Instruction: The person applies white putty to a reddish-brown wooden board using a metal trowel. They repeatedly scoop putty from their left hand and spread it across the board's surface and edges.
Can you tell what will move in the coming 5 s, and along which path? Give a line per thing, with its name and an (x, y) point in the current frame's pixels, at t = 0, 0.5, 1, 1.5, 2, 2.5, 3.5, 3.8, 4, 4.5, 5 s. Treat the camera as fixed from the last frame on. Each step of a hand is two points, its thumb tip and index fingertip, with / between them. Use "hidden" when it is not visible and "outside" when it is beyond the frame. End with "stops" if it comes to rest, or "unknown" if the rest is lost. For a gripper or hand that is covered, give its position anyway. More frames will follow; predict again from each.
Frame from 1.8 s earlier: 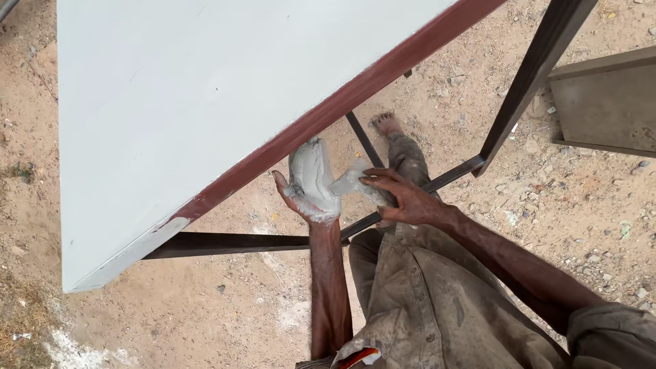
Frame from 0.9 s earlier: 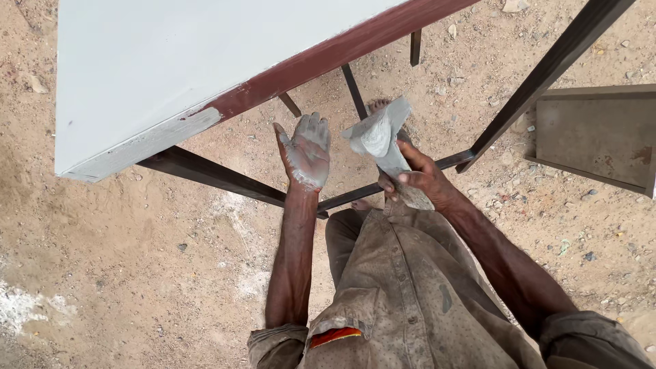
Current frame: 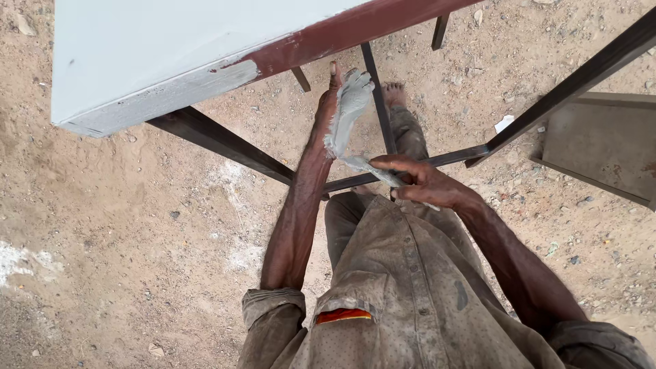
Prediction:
T-shaped metal putty trowel: (377, 172) (439, 136) (424, 46) (424, 17) (419, 13) (403, 11) (396, 114) (334, 124) (377, 119) (429, 14) (431, 1)
lump of grey-white putty: (347, 113) (309, 98) (283, 93) (284, 98) (278, 96) (263, 101) (298, 99) (301, 100) (296, 107) (269, 115) (264, 109)
left hand: (332, 73)/(361, 74) (312, 62)/(323, 58) (272, 52)/(283, 32) (266, 55)/(273, 30) (243, 51)/(257, 30) (230, 47)/(249, 29) (255, 54)/(320, 38) (267, 80)/(295, 56) (263, 83)/(286, 60) (231, 101)/(247, 70) (218, 92)/(231, 55)
right hand: (395, 202)/(375, 168) (447, 154)/(441, 129) (417, 54)/(425, 37) (414, 12)/(439, 3) (411, 3)/outside outside/(415, 5) (391, 151)/(377, 99) (340, 165)/(334, 123) (373, 149)/(377, 114) (416, 23)/(427, 14) (413, 11)/(433, 7)

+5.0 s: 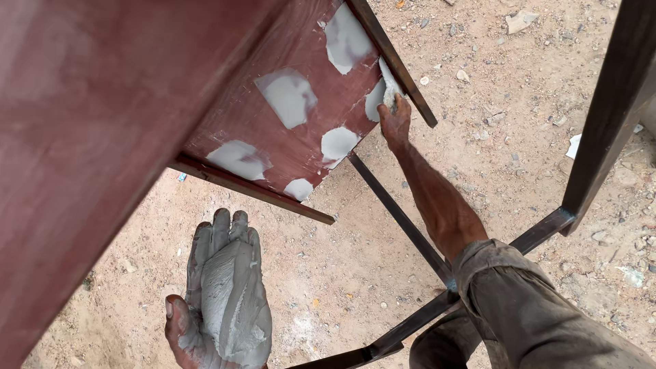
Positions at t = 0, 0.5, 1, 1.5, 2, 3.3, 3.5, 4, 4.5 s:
T-shaped metal putty trowel: (390, 87) (370, 117) (428, 165) (477, 199) (436, 260) (361, 162) (358, 156) (358, 148) (331, 120)
lump of grey-white putty: (232, 297) (216, 311) (255, 267) (372, 302) (373, 287) (331, 260) (331, 257) (337, 245) (332, 253)
left hand: (157, 318)/(184, 259) (145, 313)/(170, 254) (202, 247)/(226, 202) (320, 283)/(364, 239) (334, 303)/(340, 248) (325, 250)/(331, 231) (327, 246)/(339, 234) (340, 236)/(354, 228) (324, 245)/(326, 226)
right hand: (377, 105)/(396, 90) (358, 127)/(366, 117) (460, 162)/(428, 166) (539, 188)/(456, 210) (483, 290)/(429, 254) (354, 148)/(336, 151) (354, 141)/(336, 149) (349, 132)/(329, 141) (330, 104)/(329, 131)

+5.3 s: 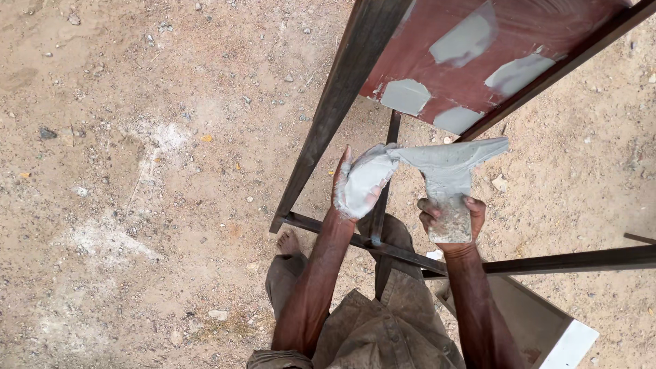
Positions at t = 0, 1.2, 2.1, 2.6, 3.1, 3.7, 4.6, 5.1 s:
T-shaped metal putty trowel: (448, 180) (409, 127) (414, 110) (447, 101) (421, 205) (413, 201) (363, 78) (367, 70)
lump of grey-white putty: (364, 181) (335, 171) (326, 167) (326, 165) (364, 198) (380, 180) (375, 220) (375, 244)
left hand: (345, 149)/(386, 149) (334, 141)/(335, 139) (323, 139)/(326, 138) (322, 131)/(329, 133) (336, 168)/(375, 160) (367, 145)/(392, 148) (366, 198)/(381, 194) (364, 223)/(385, 215)
right hand: (474, 198)/(441, 174) (428, 111)/(407, 96) (437, 99)/(420, 86) (475, 91)/(444, 73) (415, 230)/(408, 198) (420, 223)/(414, 192) (373, 105)/(359, 73) (384, 94)/(366, 66)

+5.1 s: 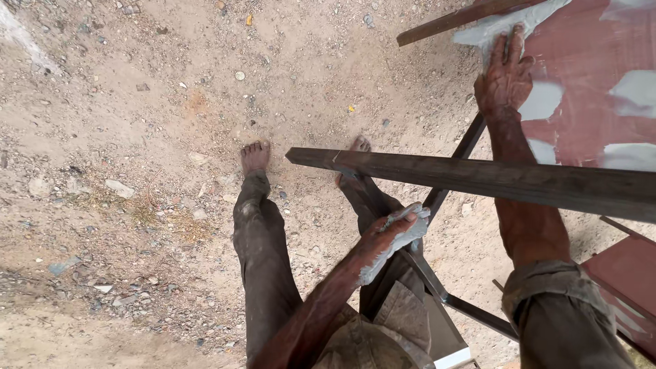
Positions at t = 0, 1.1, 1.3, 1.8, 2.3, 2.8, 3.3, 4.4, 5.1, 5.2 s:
T-shaped metal putty trowel: (504, 31) (500, 49) (501, 59) (474, 215) (547, 240) (530, 147) (489, 44) (512, 83) (516, 303) (475, 279)
lump of grey-white putty: (400, 241) (400, 237) (405, 235) (444, 196) (438, 198) (421, 204) (408, 220) (403, 213) (433, 258) (439, 244)
left hand: (410, 218)/(422, 214) (409, 217)/(419, 222) (413, 210)/(422, 216) (438, 142)/(469, 147) (427, 149)/(462, 142) (429, 161)/(448, 160) (414, 191)/(431, 194) (398, 171)/(426, 167) (412, 203)/(479, 216) (421, 196)/(461, 197)
right hand: (492, 74)/(508, 25) (497, 80)/(508, 42) (494, 92)/(509, 53) (460, 233)/(494, 196) (556, 264)/(529, 228) (528, 173)/(522, 163) (484, 73)/(508, 20) (489, 103)/(522, 69) (518, 341)/(487, 297) (452, 336)/(471, 284)

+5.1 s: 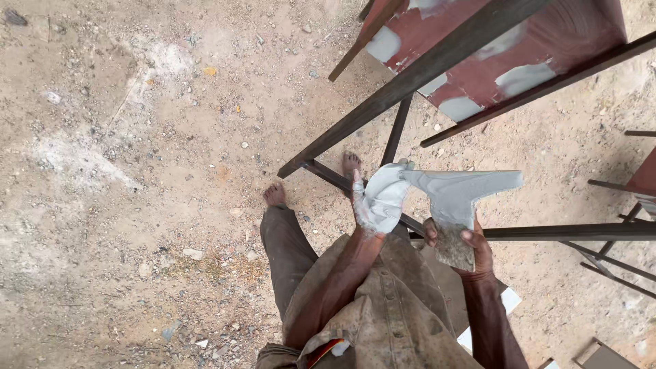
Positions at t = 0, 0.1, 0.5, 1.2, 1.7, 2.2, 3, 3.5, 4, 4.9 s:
T-shaped metal putty trowel: (454, 205) (416, 199) (448, 211) (450, 209) (466, 248) hidden hidden hidden hidden outside
white-topped table with reddish-brown panel: (492, 51) (492, 51) (492, 51) (492, 51) (492, 51) (492, 51) (463, 186) (401, 224) (383, 249) (254, 255)
lump of grey-white putty: (383, 197) (389, 188) (388, 180) (413, 181) (461, 223) hidden hidden hidden hidden (194, 357)
left hand: (354, 168)/(399, 159) (358, 162)/(390, 154) (363, 152)/(400, 137) (403, 148)/(432, 161) (381, 151)/(402, 133) unknown
right hand: (462, 229)/(439, 211) (416, 243)/(418, 205) (447, 236)/(451, 207) (463, 234)/(448, 198) (494, 282)/(445, 230) (646, 153)/(590, 103) (532, 250)/(486, 190) (394, 273)/(375, 240) (364, 280)/(346, 255) outside

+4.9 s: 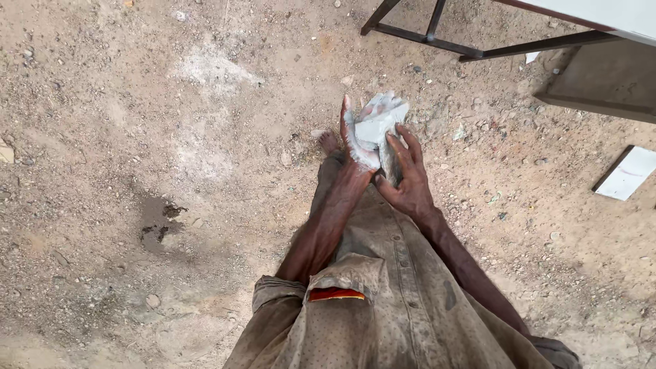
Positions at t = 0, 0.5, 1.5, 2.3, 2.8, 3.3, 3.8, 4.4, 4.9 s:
T-shaped metal putty trowel: (385, 138) (390, 149) (406, 31) (433, 33) (427, 30) (419, 28) (431, 25) (382, 106) (418, 110)
lump of grey-white putty: (371, 128) (361, 120) (270, 153) (273, 158) (280, 150) (276, 154) (281, 154) (316, 95) (330, 93)
left hand: (342, 97)/(385, 90) (370, 79)/(372, 83) (268, 131)/(285, 137) (273, 143)/(280, 145) (279, 127)/(295, 135) (288, 141)/(283, 134) (281, 128)/(293, 138) (299, 58)/(339, 62) (309, 58)/(345, 56)
right hand: (376, 178)/(388, 136) (398, 176)/(396, 138) (391, 45)/(418, 37) (418, 42)/(446, 39) (411, 42)/(432, 36) (406, 47)/(428, 28) (415, 40)/(437, 29) (380, 130)/(383, 101) (407, 140)/(426, 109)

